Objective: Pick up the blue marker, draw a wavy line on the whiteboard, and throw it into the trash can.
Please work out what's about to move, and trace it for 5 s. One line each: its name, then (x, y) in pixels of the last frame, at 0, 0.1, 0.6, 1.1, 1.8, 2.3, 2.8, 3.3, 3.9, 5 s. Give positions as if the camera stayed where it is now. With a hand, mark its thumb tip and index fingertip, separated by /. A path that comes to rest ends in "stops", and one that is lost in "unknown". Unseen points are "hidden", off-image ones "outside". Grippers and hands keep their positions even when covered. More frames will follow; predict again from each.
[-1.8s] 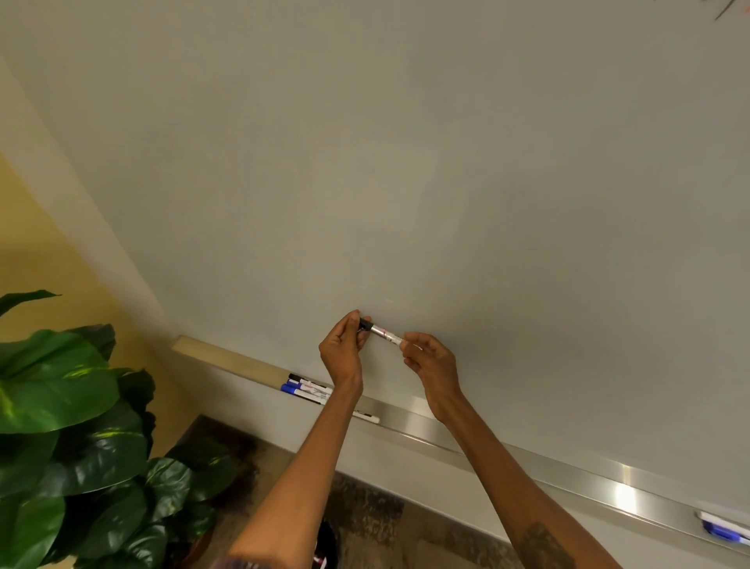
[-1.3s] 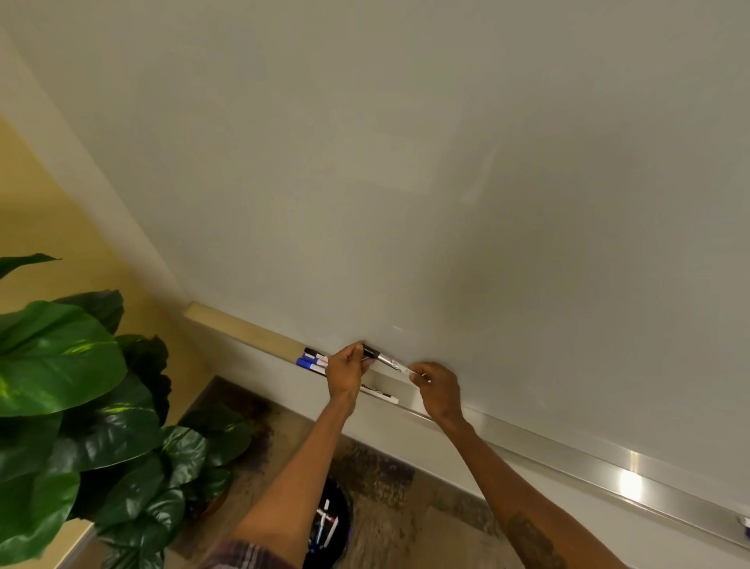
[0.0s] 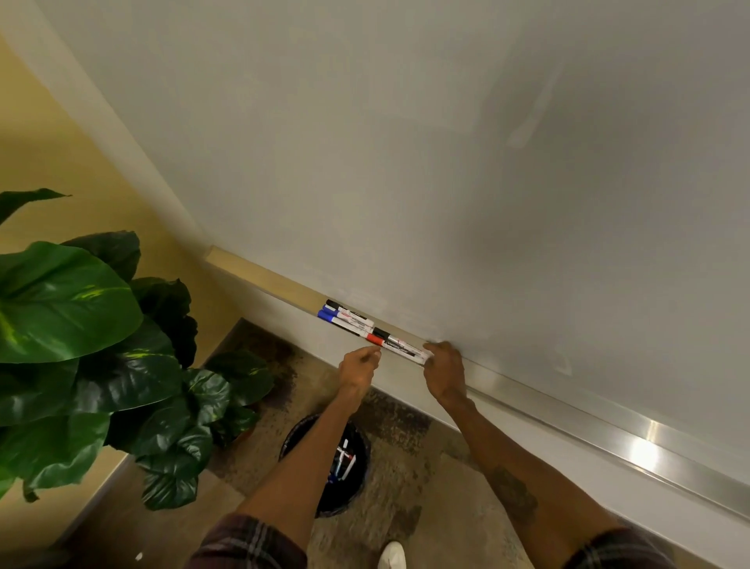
left hand: (381, 356)/(378, 349) (393, 358)/(392, 350) (545, 411)/(541, 403) (738, 501)/(727, 489) outside outside outside outside outside unknown
right hand: (435, 362)/(427, 347) (448, 364)/(438, 350) (615, 438)/(606, 415) outside outside outside outside outside outside unknown

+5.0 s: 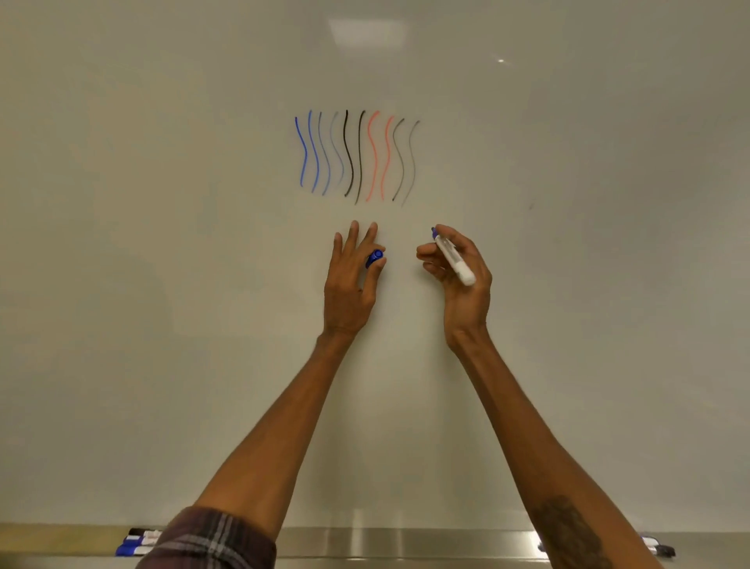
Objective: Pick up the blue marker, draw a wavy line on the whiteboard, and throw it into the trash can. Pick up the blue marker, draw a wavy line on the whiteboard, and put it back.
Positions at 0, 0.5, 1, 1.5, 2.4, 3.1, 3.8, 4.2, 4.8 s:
blue-capped white marker: (454, 257) (462, 205) (445, 199) (459, 164) (371, 333) (293, 377) (202, 469) outside outside
left hand: (379, 259)/(373, 233) (378, 259)/(377, 238) (379, 259)/(376, 240) (377, 258)/(373, 238) (306, 301)/(304, 288) (246, 362)/(257, 351) (143, 474)/(157, 459) outside outside
right hand: (454, 249)/(439, 232) (455, 189)/(443, 183) (430, 194)/(436, 181) (447, 157)/(451, 141) (366, 331)/(353, 320) (286, 380)/(284, 369) (191, 478)/(187, 471) outside outside

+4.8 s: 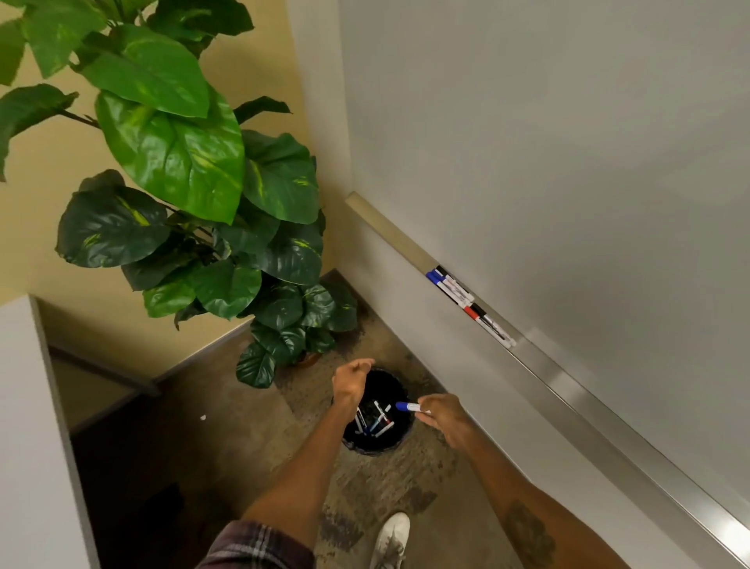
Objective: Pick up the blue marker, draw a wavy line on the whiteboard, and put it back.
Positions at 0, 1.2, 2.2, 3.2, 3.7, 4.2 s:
left hand: (366, 365)/(373, 364) (571, 420)/(576, 420) outside outside outside outside
right hand: (416, 406)/(413, 402) (592, 444)/(582, 434) outside outside outside outside

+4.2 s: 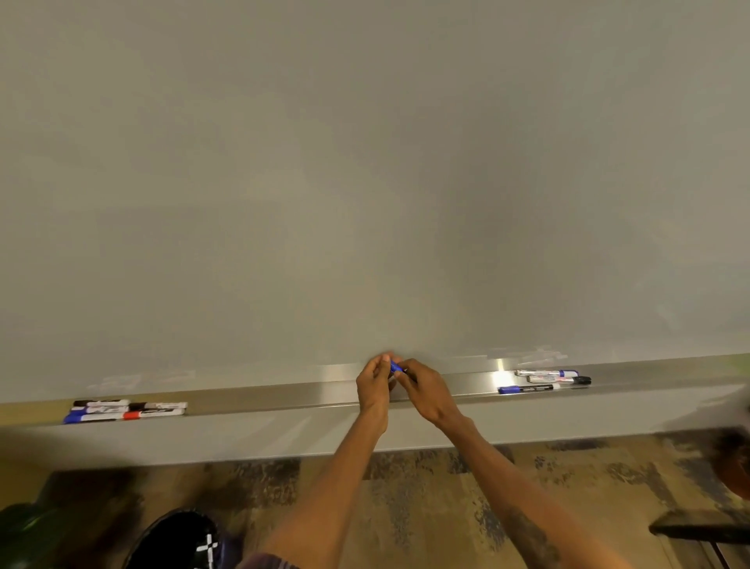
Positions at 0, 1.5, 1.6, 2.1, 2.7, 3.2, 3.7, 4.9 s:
blue-capped marker with black label: (402, 371) (265, 290) (249, 262) (194, 71) outside outside outside (182, 158)
left hand: (383, 360)/(390, 357) (197, 280)/(224, 279) (178, 259)/(204, 256) (107, 99)/(102, 56) (152, 40)/(151, 13) (147, 37)/outside (147, 36)/outside (44, 99)/(45, 77)
right hand: (396, 372)/(393, 366) (261, 296)/(254, 287) (240, 265)/(244, 236) (201, 59)/(163, 14) outside outside outside (190, 154)/(176, 136)

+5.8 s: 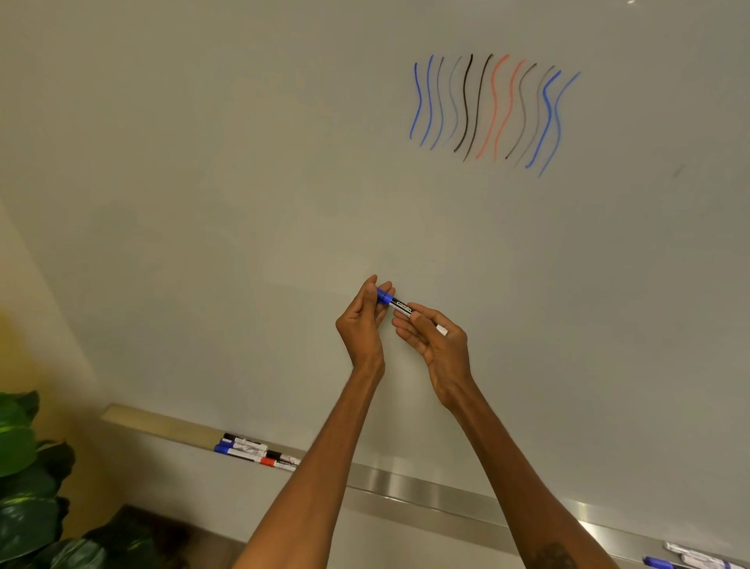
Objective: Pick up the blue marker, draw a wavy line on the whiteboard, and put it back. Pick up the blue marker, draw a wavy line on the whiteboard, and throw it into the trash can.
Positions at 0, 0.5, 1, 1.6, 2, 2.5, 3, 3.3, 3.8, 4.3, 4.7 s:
blue-capped marker with black label: (411, 312) (371, 339) (330, 375) (306, 434) (308, 443) (298, 458) (291, 457) stops
left hand: (371, 292)/(373, 281) (335, 319)/(339, 310) (296, 359)/(298, 354) (273, 418)/(275, 419) (267, 443)/(269, 438) (260, 463)/(262, 456) (273, 462)/(275, 456) (307, 459)/(310, 453) (389, 471)/(389, 463) (485, 488)/(485, 485) (571, 525)/(568, 521)
right hand: (414, 317)/(407, 308) (373, 339)/(361, 336) (333, 378)/(331, 376) (325, 436)/(326, 431) (326, 446)/(327, 444) (314, 454)/(315, 456) (323, 461)/(321, 455) (351, 458)/(345, 455) (427, 476)/(421, 466) (530, 496)/(527, 488) (635, 539)/(635, 528)

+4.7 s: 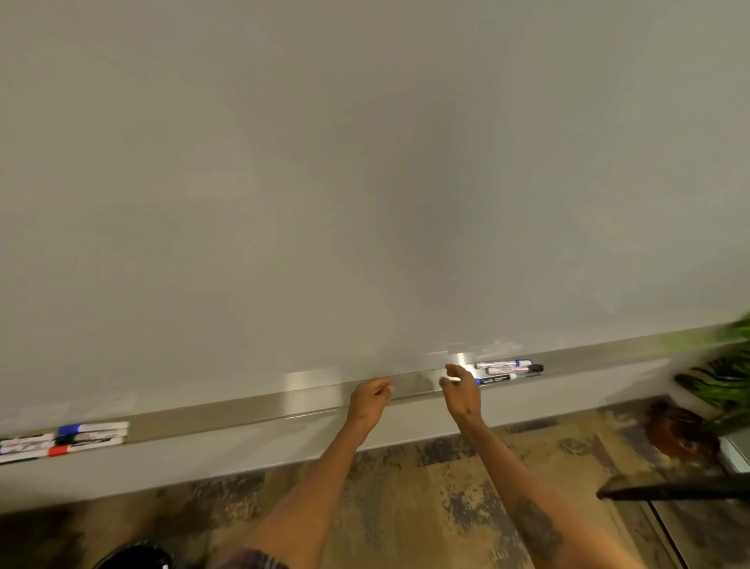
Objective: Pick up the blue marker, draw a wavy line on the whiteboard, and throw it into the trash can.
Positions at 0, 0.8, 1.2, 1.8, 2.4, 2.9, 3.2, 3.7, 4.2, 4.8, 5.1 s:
blue-capped marker with black label: (492, 380) (485, 383) (483, 385) (442, 379) (365, 361) (296, 346) (270, 336) (273, 320) (228, 155) outside outside
left hand: (391, 390)/(392, 385) (472, 387)/(473, 393) (474, 388)/(476, 390) (425, 372)/(420, 363) (341, 354)/(345, 345) (260, 343)/(274, 337) (228, 334)/(247, 330) (169, 309)/(191, 300) (74, 150)/(65, 131) outside outside
right hand: (445, 379)/(448, 368) (520, 379)/(532, 368) (511, 381)/(517, 369) (471, 382)/(469, 381) (344, 364)/(344, 362) (256, 357)/(265, 348) (231, 357)/(247, 336) (237, 330)/(243, 303) (148, 169)/(140, 146) outside outside

